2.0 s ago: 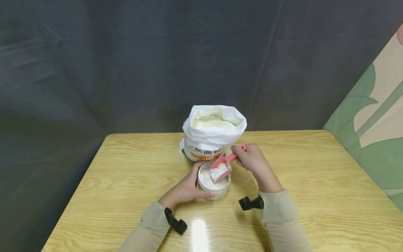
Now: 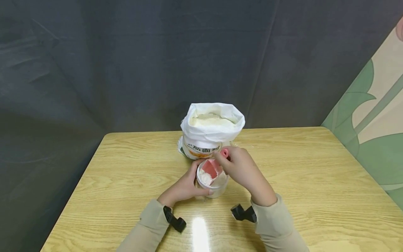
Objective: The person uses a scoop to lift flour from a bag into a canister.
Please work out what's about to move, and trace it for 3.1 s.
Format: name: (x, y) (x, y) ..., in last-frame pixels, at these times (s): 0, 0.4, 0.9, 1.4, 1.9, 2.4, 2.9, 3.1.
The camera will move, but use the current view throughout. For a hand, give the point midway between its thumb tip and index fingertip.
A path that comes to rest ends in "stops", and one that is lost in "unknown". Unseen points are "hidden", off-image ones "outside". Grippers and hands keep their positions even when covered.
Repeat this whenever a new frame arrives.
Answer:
pink plastic scoop: (216, 165) (223, 160) (227, 157) (226, 158) (236, 152) (239, 132) (237, 105) (233, 103)
right hand: (225, 159) (233, 155) (240, 152) (241, 151) (256, 145) (262, 122) (257, 96) (249, 93)

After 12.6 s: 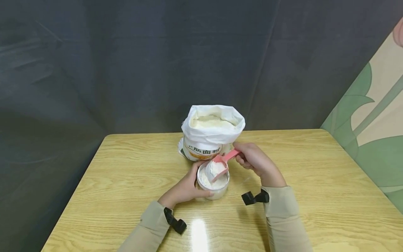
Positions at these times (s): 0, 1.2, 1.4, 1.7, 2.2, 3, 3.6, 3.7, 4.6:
pink plastic scoop: (223, 162) (223, 162) (224, 161) (225, 160) (227, 160) (245, 150) (247, 155) (246, 157) (244, 160)
right hand: (238, 151) (238, 151) (237, 151) (239, 151) (240, 152) (264, 140) (265, 145) (263, 147) (264, 155)

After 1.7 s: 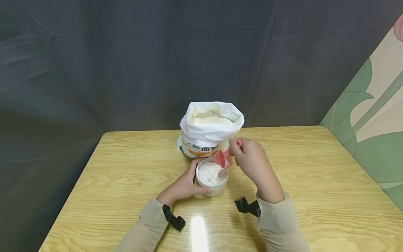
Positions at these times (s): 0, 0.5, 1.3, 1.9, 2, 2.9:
pink plastic scoop: (224, 157) (226, 158) (244, 147) (246, 152) (245, 154) (243, 158)
right hand: (238, 148) (239, 149) (263, 137) (264, 142) (262, 144) (263, 152)

